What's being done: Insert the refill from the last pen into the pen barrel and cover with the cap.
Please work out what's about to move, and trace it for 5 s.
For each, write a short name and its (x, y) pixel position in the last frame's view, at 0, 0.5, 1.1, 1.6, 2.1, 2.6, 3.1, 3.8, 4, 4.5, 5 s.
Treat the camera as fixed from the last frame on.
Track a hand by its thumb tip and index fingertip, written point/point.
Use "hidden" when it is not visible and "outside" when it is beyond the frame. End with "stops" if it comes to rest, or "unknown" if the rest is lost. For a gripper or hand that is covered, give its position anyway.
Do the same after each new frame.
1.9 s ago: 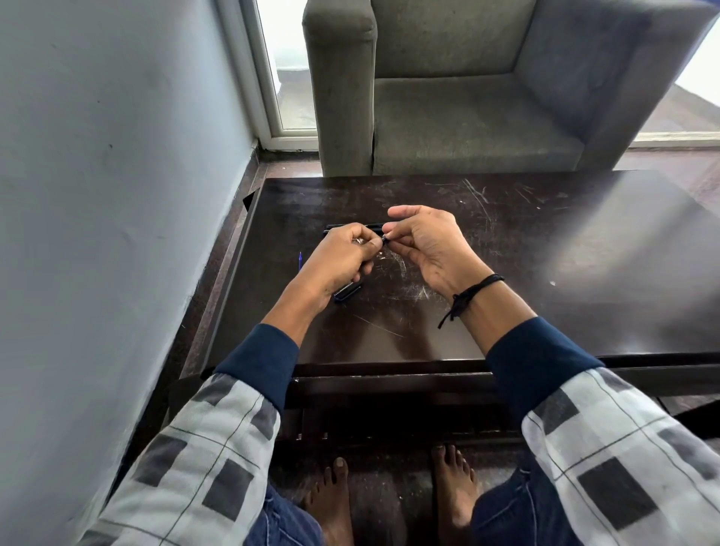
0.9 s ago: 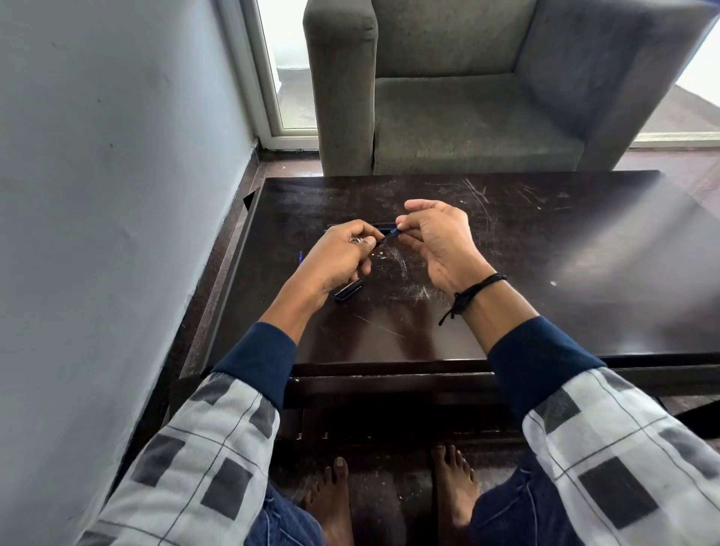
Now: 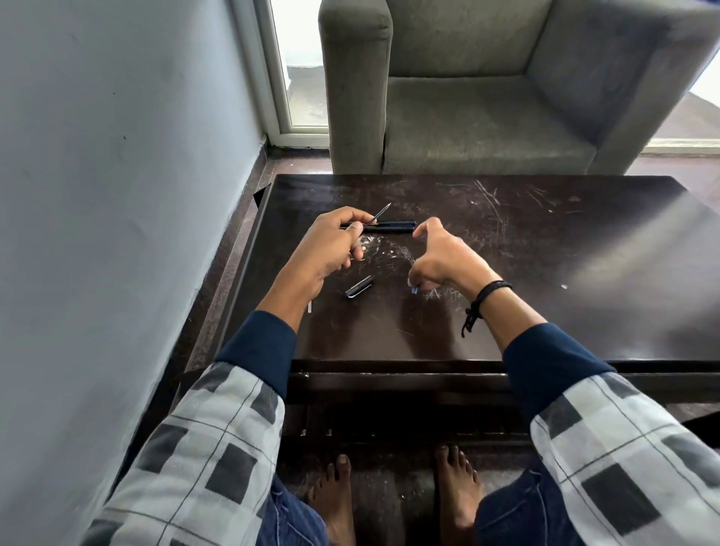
black pen barrel: (356, 234) (359, 239) (375, 247) (373, 245) hidden hidden hidden hidden hidden hidden hidden
dark pen refill: (382, 211) (383, 215) (424, 219) (437, 201) (495, 250) (484, 285) (486, 271) stops
blue pen refill: (309, 306) (309, 306) (309, 306) (309, 306) (309, 306) (309, 306) (309, 306) (309, 306) (303, 279) (296, 282) (302, 305)
left hand: (356, 223)/(375, 220) (358, 225)/(379, 223) (375, 234)/(394, 241) (376, 235)/(390, 240) (382, 239)/(386, 244) (371, 237)/(376, 237) (361, 231)/(366, 230) (314, 223)/(319, 221) (315, 223)/(321, 220) (314, 226)/(320, 225) (322, 218)/(327, 215)
right hand: (417, 281)/(417, 240) (394, 243)/(404, 243) (424, 208)/(427, 215) (426, 200)/(418, 209) (483, 252)/(511, 249) (484, 276)/(502, 277) (495, 269)/(501, 264) (322, 302)/(308, 285) (311, 308)/(308, 286) (312, 310)/(317, 306) (325, 308)/(318, 305)

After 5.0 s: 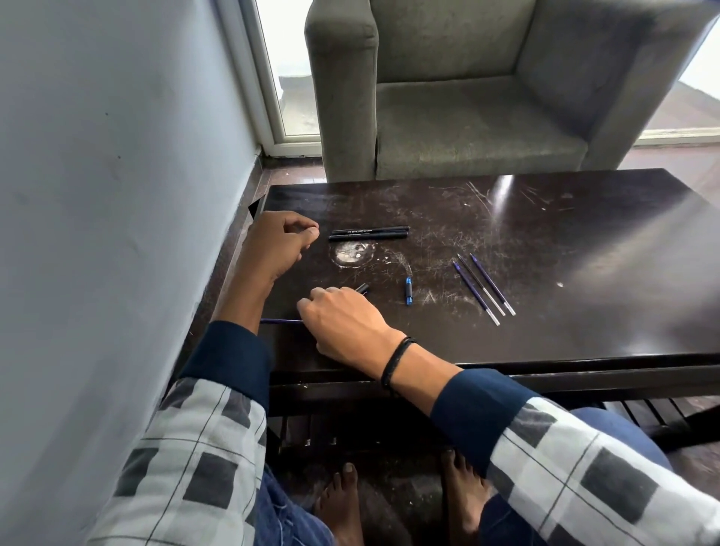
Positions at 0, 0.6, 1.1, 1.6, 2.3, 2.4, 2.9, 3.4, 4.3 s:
black pen barrel: hidden (298, 251) (317, 259) (316, 259) (308, 262) (308, 263) (313, 263) (318, 260) (324, 263)
blue and black pen tip section: (408, 290) (408, 290) (408, 290) (408, 290) (408, 290) (408, 290) (408, 290) (408, 290) (391, 231)
blue pen refill: (288, 322) (391, 214) (390, 217) (383, 220) (359, 230) (359, 230) (353, 238) (355, 234) (361, 241)
left hand: (314, 229)/(319, 226) (319, 231)/(327, 224) (338, 247)/(350, 241) (341, 247)/(351, 238) (335, 244)/(345, 240) (335, 245)/(346, 241) (338, 249)/(348, 243) (340, 247)/(349, 240) (343, 252)/(353, 248)
right hand: (321, 318)/(313, 315) (362, 233)/(359, 234) (364, 232)/(359, 232) (355, 236)/(351, 233) (370, 212)/(373, 222) (371, 214)/(375, 222) (363, 226)/(365, 231) (386, 241)/(402, 238) (399, 223)/(401, 223)

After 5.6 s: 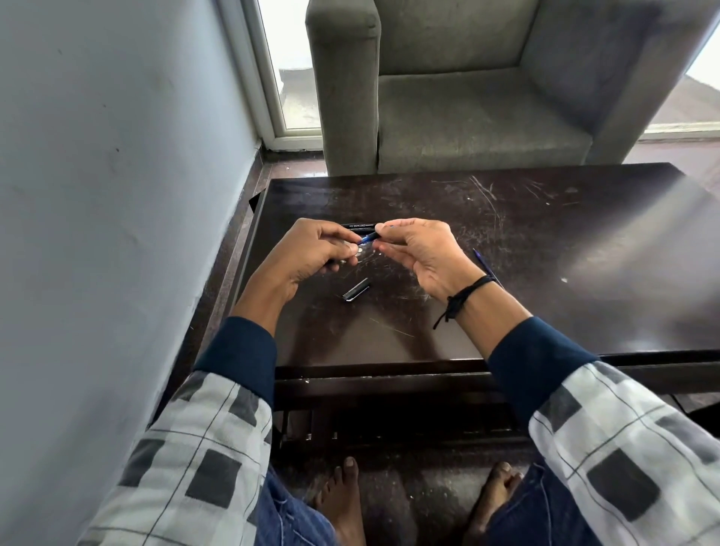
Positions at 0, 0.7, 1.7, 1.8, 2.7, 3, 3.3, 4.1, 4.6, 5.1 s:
black pen barrel: (334, 258) (345, 247) (351, 245) stops
right hand: (377, 230)/(379, 229) (369, 224)/(380, 237) (369, 221)/(375, 244) (368, 222)/(374, 238) (366, 219)/(375, 243) (365, 235)/(374, 249) (368, 217)/(375, 252) (368, 235)/(374, 250) (368, 224)/(374, 254) (367, 222)/(374, 255)

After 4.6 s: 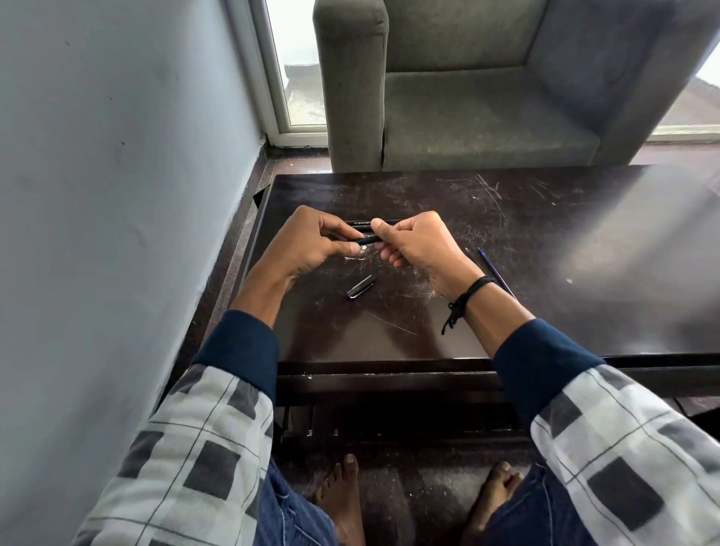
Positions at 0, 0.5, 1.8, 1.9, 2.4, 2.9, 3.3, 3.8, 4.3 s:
black pen barrel: (358, 241) (358, 241) (362, 239) (351, 234) (342, 232) (349, 238) (358, 240) (364, 240) (371, 244)
blue and black pen tip section: (370, 239) (371, 239) (372, 238) (365, 230) (356, 226) (364, 233) (374, 237) hidden hidden
black pen cap: (360, 287) (360, 287) (360, 287) (360, 287) (361, 292) (406, 231) (398, 226) (380, 236) (383, 240)
left hand: (358, 255)/(361, 239) (359, 253)/(362, 238) (361, 253)/(362, 237) (353, 248)/(354, 234) (336, 243)/(341, 232) (344, 252)/(348, 238) (353, 255)/(356, 239) (361, 253)/(359, 245) (369, 255)/(366, 247)
right hand: (373, 221)/(379, 251) (372, 218)/(379, 252) (375, 228)/(383, 244) (371, 231)/(383, 243) (363, 300)/(354, 288) (401, 230)/(404, 215) (401, 216)/(415, 215) (386, 225)/(406, 223) (387, 234)/(404, 233)

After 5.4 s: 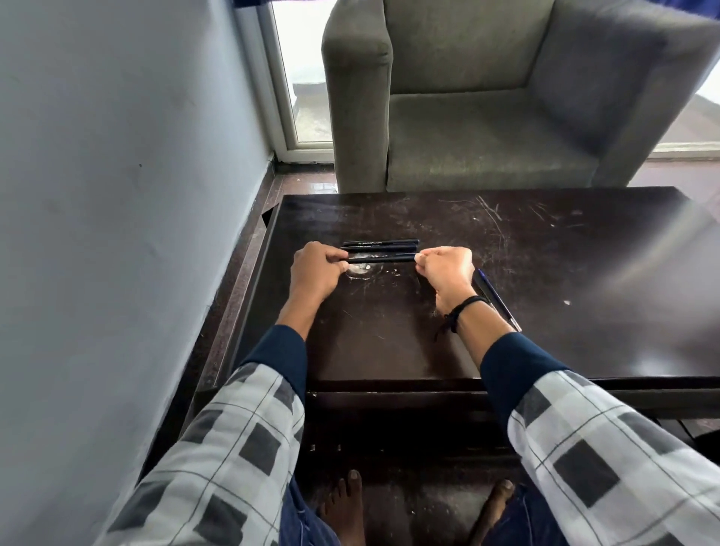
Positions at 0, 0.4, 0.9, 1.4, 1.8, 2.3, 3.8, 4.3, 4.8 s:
black pen barrel: (376, 259) (376, 254) (376, 255) (376, 255) (376, 255) (376, 255) (401, 278) (459, 318) (462, 317)
bunch of blue pen refills: (497, 299) (497, 299) (493, 304) (490, 308) (462, 311) (334, 319) (321, 318) (321, 318) (323, 324)
bunch of black pens: (380, 247) (380, 247) (380, 247) (380, 247) (380, 247) (380, 247) (395, 279) (449, 314) (451, 313)
left hand: (347, 266)/(346, 254) (340, 253)/(343, 248) (331, 247)/(331, 241) (329, 255)/(329, 248) (318, 260)/(315, 250) (297, 255)/(295, 246) (298, 270)/(300, 262) (325, 296)/(322, 289) (336, 310)/(330, 296)
right hand: (421, 263)/(417, 261) (415, 259)/(417, 259) (445, 250)/(439, 245) (491, 308)/(497, 297) (469, 309)/(459, 297) (338, 314)/(341, 314) (421, 262)/(394, 265) (472, 302)/(439, 303) (474, 301)/(434, 298)

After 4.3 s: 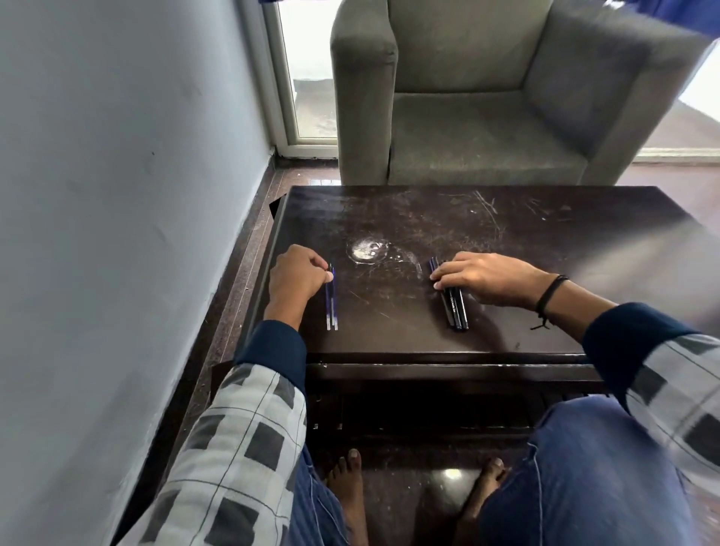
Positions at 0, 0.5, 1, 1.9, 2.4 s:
bunch of black pens: (449, 295) (450, 294) (446, 285) stops
left hand: (334, 278)/(332, 270) (344, 290)/(339, 278) (338, 283)/(334, 272) (341, 277)/(336, 267) (340, 275)/(335, 265)
right hand: (470, 285)/(439, 286) (472, 284)/(435, 281) (465, 278)/(437, 274) (448, 319)/(433, 268) (442, 318)/(431, 270)

